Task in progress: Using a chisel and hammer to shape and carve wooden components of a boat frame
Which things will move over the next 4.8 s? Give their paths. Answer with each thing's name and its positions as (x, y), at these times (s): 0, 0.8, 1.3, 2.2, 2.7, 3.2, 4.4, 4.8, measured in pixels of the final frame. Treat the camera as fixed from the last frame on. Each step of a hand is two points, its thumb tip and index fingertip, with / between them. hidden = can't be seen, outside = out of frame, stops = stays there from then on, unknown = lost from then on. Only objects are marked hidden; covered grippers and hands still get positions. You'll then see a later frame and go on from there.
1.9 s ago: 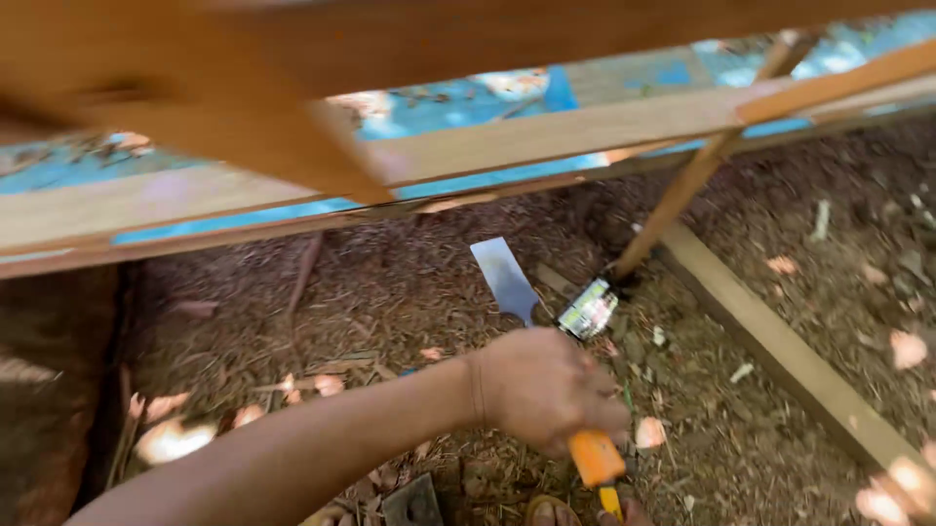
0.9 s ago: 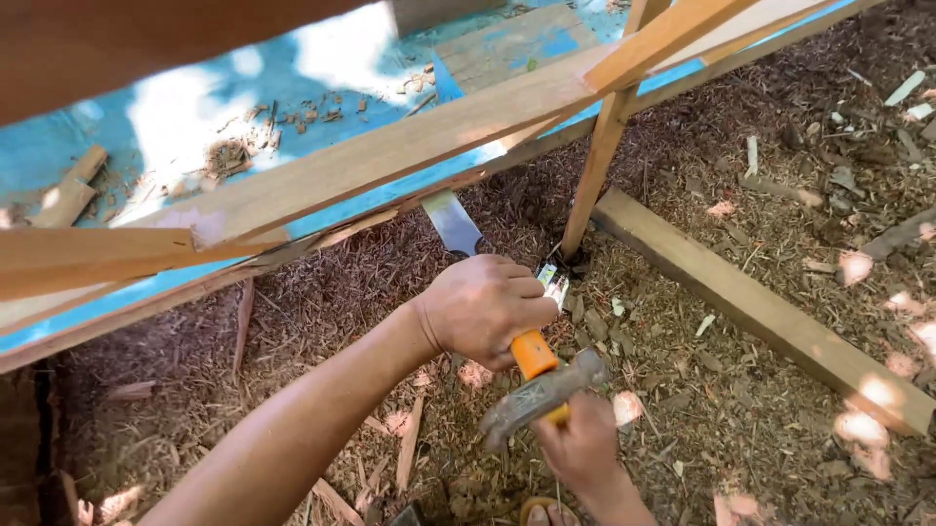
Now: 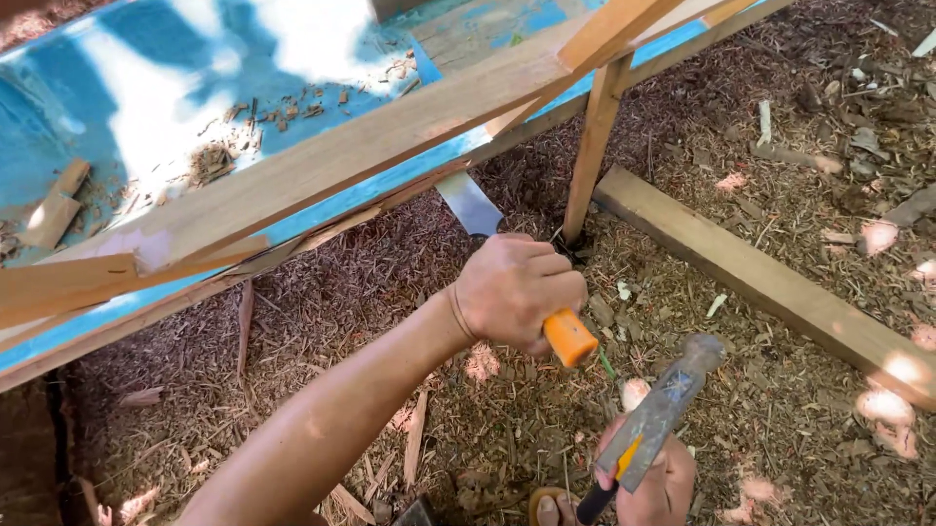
wide chisel with orange handle: (512, 266) (512, 269) (508, 261) (458, 289) (455, 287) (448, 286) (417, 311) (406, 308)
claw hammer with yellow and black handle: (636, 450) (724, 493) (613, 374) (617, 500) (594, 499) (607, 450) (580, 525) (533, 411)
left hand: (565, 317)/(558, 310) (566, 318)/(554, 308) (566, 315)/(552, 301) (512, 346)/(504, 330) (509, 347)/(500, 328) (507, 344)/(499, 322) (471, 364)/(462, 353) (461, 362)/(447, 351)
right hand: (656, 450)/(609, 442) (706, 510)/(679, 471) (591, 393)/(590, 398) (615, 521)/(626, 499) (556, 470)/(562, 455) (623, 451)/(588, 458) outside/(550, 482) (520, 449)/(529, 427)

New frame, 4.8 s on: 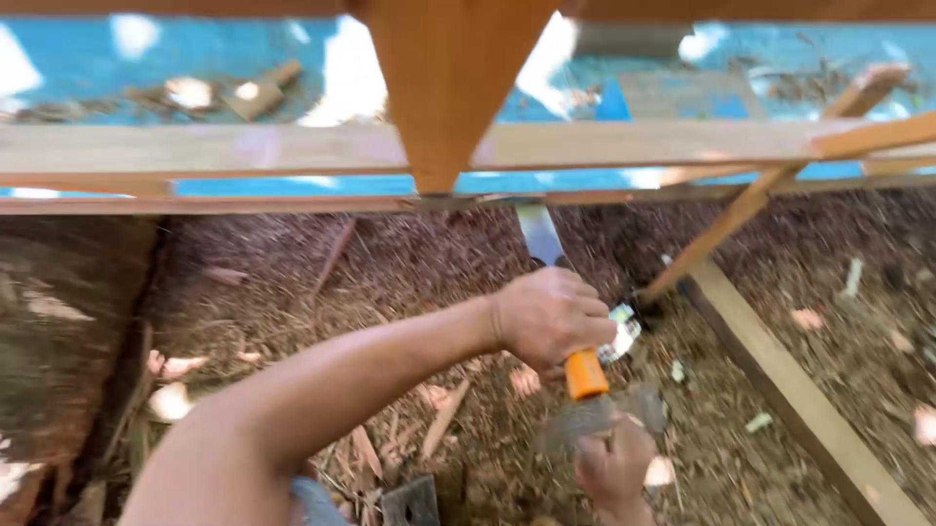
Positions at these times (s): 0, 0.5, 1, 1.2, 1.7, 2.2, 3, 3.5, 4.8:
wide chisel with orange handle: (560, 295) (570, 277) (545, 304) (545, 304) (553, 280) (539, 305) (543, 263) (439, 301) (477, 321)
claw hammer with yellow and black handle: (605, 435) (617, 459) (661, 499) (632, 472) (613, 442) (656, 511) (616, 453) (572, 381) (571, 399)
left hand: (591, 359)/(585, 345) (608, 333)/(603, 310) (581, 370)/(577, 356) (574, 369)/(574, 353) (594, 342)/(596, 313) (570, 373)/(562, 361) (577, 314)/(557, 297) (487, 340)/(485, 339) (498, 363)/(505, 368)
right hand: (585, 464)/(594, 449) (597, 459)/(598, 472) (632, 486)/(598, 467) (600, 471)/(609, 455) (591, 453)/(588, 450) (604, 505)/(595, 472) (598, 461)/(593, 466) (550, 366)/(576, 349) (579, 459)/(593, 419)

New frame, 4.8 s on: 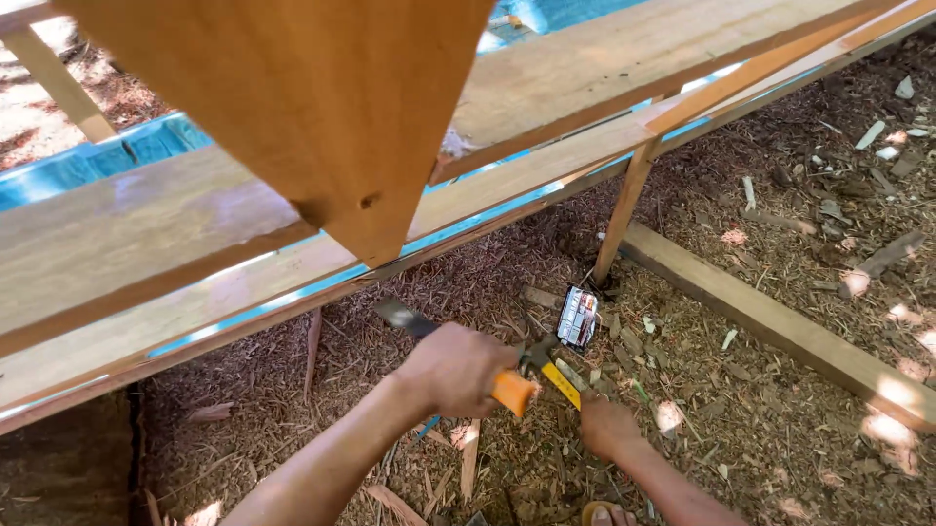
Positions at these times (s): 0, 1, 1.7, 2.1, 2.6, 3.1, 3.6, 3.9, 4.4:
wide chisel with orange handle: (453, 355) (495, 250) (450, 299) (465, 266) (469, 260) (562, 237) (554, 250) (561, 241) (591, 249)
claw hammer with yellow and black handle: (565, 387) (721, 338) (608, 329) (697, 391) (605, 319) (773, 356) (752, 384) (697, 349) (658, 336)
left hand: (485, 383)/(491, 385) (554, 222)/(541, 232) (486, 274)/(488, 287) (509, 236)/(496, 230) (515, 236)/(492, 236) (614, 228)/(600, 225) (603, 232)/(601, 225) (610, 220)/(606, 216) (619, 223)/(616, 215)
right hand: (592, 436)/(589, 397) (701, 375)/(680, 379) (612, 375)/(612, 401) (665, 427)/(654, 419) (625, 357)/(613, 392) (775, 398)/(742, 407) (698, 395)/(685, 385) (679, 378)/(665, 376) (657, 374)/(648, 379)

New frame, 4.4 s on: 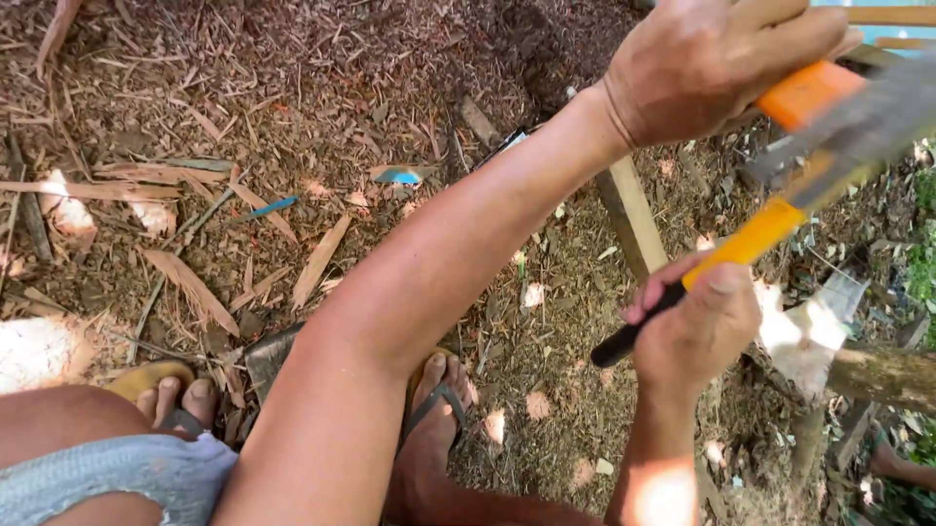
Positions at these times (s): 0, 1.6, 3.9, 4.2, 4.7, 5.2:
wide chisel with orange handle: (731, 61) (760, 83) hidden (779, 62) (773, 32) outside
claw hammer with yellow and black handle: (760, 234) (769, 312) (782, 188) (855, 311) (792, 211) (867, 263)
left hand: (818, 41)/(848, 19) (812, 41)/(816, 59) unknown
right hand: (736, 281)/(678, 275) (812, 349)/(737, 297) (795, 236)/(712, 236) outside/(835, 290) (792, 240)/(738, 253) (855, 237)/(766, 245)

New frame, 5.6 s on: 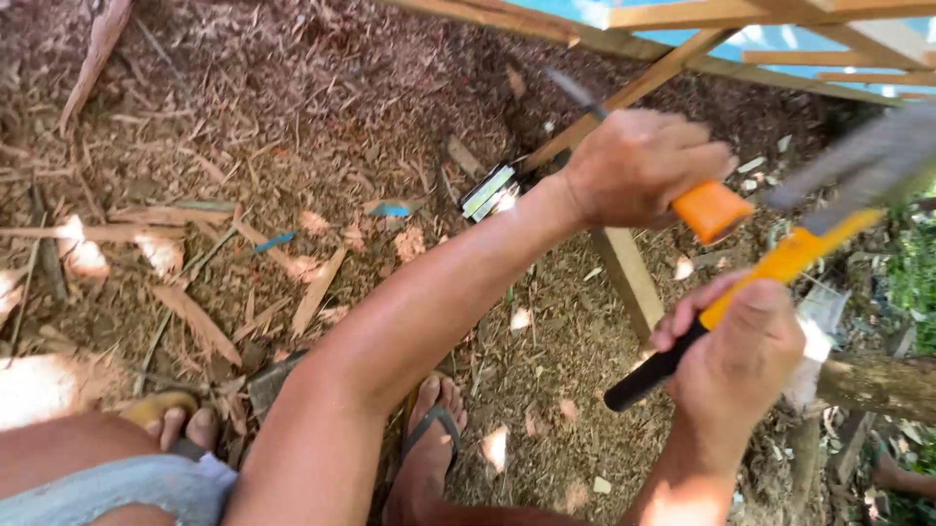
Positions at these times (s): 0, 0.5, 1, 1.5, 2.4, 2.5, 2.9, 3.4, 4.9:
wide chisel with orange handle: (641, 149) (654, 94) (647, 93) (621, 118) (591, 71) (584, 92) (575, 68) (571, 68) (541, 59)
claw hammer with yellow and black handle: (772, 270) (752, 328) (768, 355) (746, 296) (705, 216) (716, 245) (753, 332) (703, 283) (641, 249)
left hand: (727, 175)/(703, 171) (722, 89)/(728, 92) (724, 92)/(723, 83) (714, 136)/(695, 133) (694, 81)/(677, 71) (686, 92)/(669, 90) (673, 68)/(672, 68) (675, 89)/(657, 75) (647, 68)/(617, 65)
right hand: (759, 287)/(698, 303) (815, 335)/(734, 310) (777, 341)/(714, 320) (758, 309)/(686, 317) (688, 260)/(629, 294) (699, 275)/(637, 298) (758, 350)/(686, 298) (643, 268)/(616, 284) (596, 279)/(594, 298)

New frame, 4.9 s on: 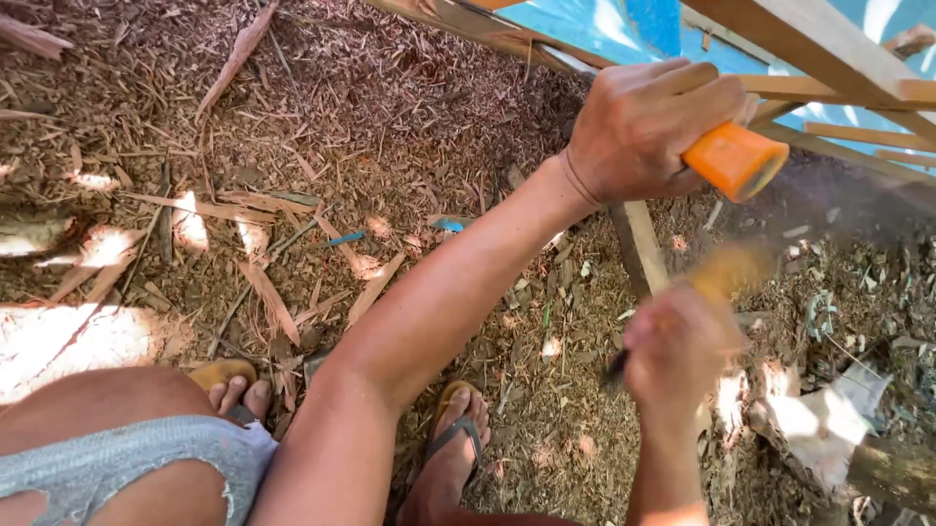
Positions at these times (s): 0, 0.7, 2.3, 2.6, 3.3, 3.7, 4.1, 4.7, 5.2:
wide chisel with orange handle: (651, 114) (624, 110) (698, 266) (635, 194) (630, 195) (632, 187) (654, 183) (657, 201) (669, 193)
claw hammer with yellow and black handle: (709, 285) (710, 257) hidden hidden (546, 369) (665, 396) (599, 321) (678, 367) (626, 350)
left hand: (745, 132)/(716, 126) (730, 135)/(704, 126) (722, 315)/(744, 317) (648, 267)/(655, 272) (640, 265)/(650, 265) (632, 254)/(656, 259) (686, 249)/(676, 238) (674, 265)/(672, 255) (683, 253)/(684, 248)
right hand: (664, 306)/(657, 324) (688, 311)/(641, 324) unknown

